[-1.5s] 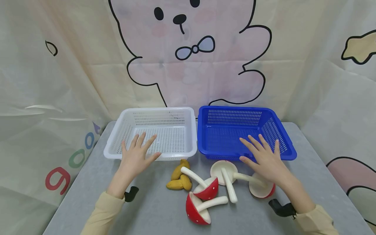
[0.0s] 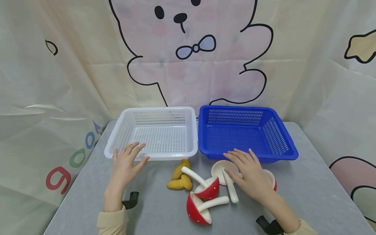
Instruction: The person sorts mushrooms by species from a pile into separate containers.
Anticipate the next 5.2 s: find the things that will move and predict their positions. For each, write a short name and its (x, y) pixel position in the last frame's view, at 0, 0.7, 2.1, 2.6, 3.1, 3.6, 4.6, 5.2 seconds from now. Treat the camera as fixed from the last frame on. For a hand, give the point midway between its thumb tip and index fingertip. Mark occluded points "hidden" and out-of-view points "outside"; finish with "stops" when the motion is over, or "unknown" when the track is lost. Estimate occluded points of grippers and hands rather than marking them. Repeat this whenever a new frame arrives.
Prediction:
red-capped toy mushroom: (204, 186) (204, 186) (204, 186) (206, 188) (207, 186) (207, 182) (205, 166) (196, 151)
left hand: (148, 153) (143, 156) (140, 158) stops
right hand: (228, 164) (218, 178) (212, 192) (214, 193) (215, 192) (216, 189) (215, 173) (204, 155)

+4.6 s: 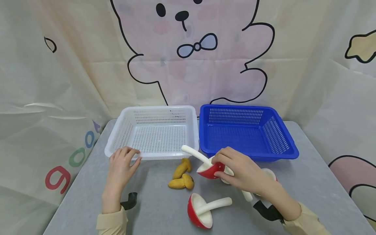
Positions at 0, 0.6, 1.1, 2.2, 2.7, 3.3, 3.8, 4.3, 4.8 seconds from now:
red-capped toy mushroom: (207, 165) (199, 150) (192, 141) (176, 138) (177, 141) (179, 145) stops
right hand: (217, 172) (206, 154) (197, 143) (180, 139) (180, 142) (180, 142) (184, 148) (191, 166) (196, 189)

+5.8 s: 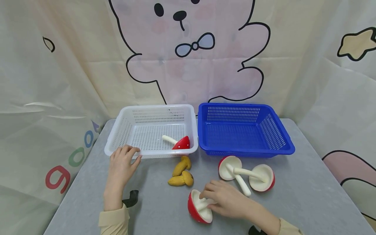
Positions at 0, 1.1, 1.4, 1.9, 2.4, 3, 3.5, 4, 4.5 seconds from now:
red-capped toy mushroom: (202, 206) (201, 204) (200, 199) (198, 190) (191, 177) (183, 162) (175, 144) (167, 128) (166, 121)
right hand: (207, 205) (209, 204) (209, 200) (207, 190) (200, 177) (192, 161) (184, 143) (177, 128) (174, 122)

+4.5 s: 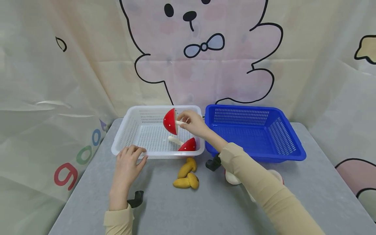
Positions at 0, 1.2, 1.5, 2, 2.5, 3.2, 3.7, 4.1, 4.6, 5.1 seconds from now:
red-capped toy mushroom: (173, 122) (158, 135) stops
red-capped toy mushroom: (274, 176) (274, 176) (274, 176) (274, 176) (274, 176) (274, 176) (274, 176) (274, 176) (265, 185) (266, 187)
right hand: (181, 123) (184, 124) (190, 125) (198, 129) (207, 136) (235, 151) (250, 164) (257, 174) (258, 179) (260, 179)

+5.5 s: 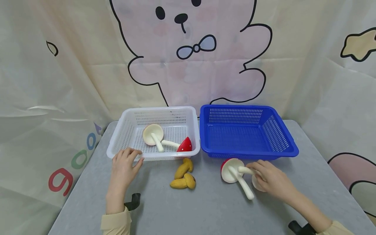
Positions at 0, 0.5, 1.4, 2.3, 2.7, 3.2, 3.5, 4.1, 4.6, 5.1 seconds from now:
red-capped toy mushroom: (256, 176) (255, 174) (232, 158) (198, 128) (185, 124) (176, 128) (175, 127) (179, 126) (181, 131) (181, 131)
right hand: (254, 173) (253, 172) (232, 156) (196, 125) (182, 121) (174, 128) (173, 127) (179, 127) (189, 129) (199, 132)

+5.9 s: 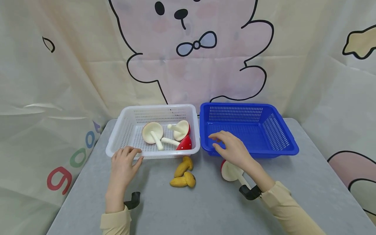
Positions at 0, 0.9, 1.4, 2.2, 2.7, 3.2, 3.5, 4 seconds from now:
red-capped toy mushroom: (234, 173) (234, 173) (234, 173) (235, 174) (236, 175) (236, 171) (236, 170) (230, 161)
right hand: (214, 143) (235, 164) (238, 171) (238, 175) (240, 176) (241, 173) (241, 172) (234, 164)

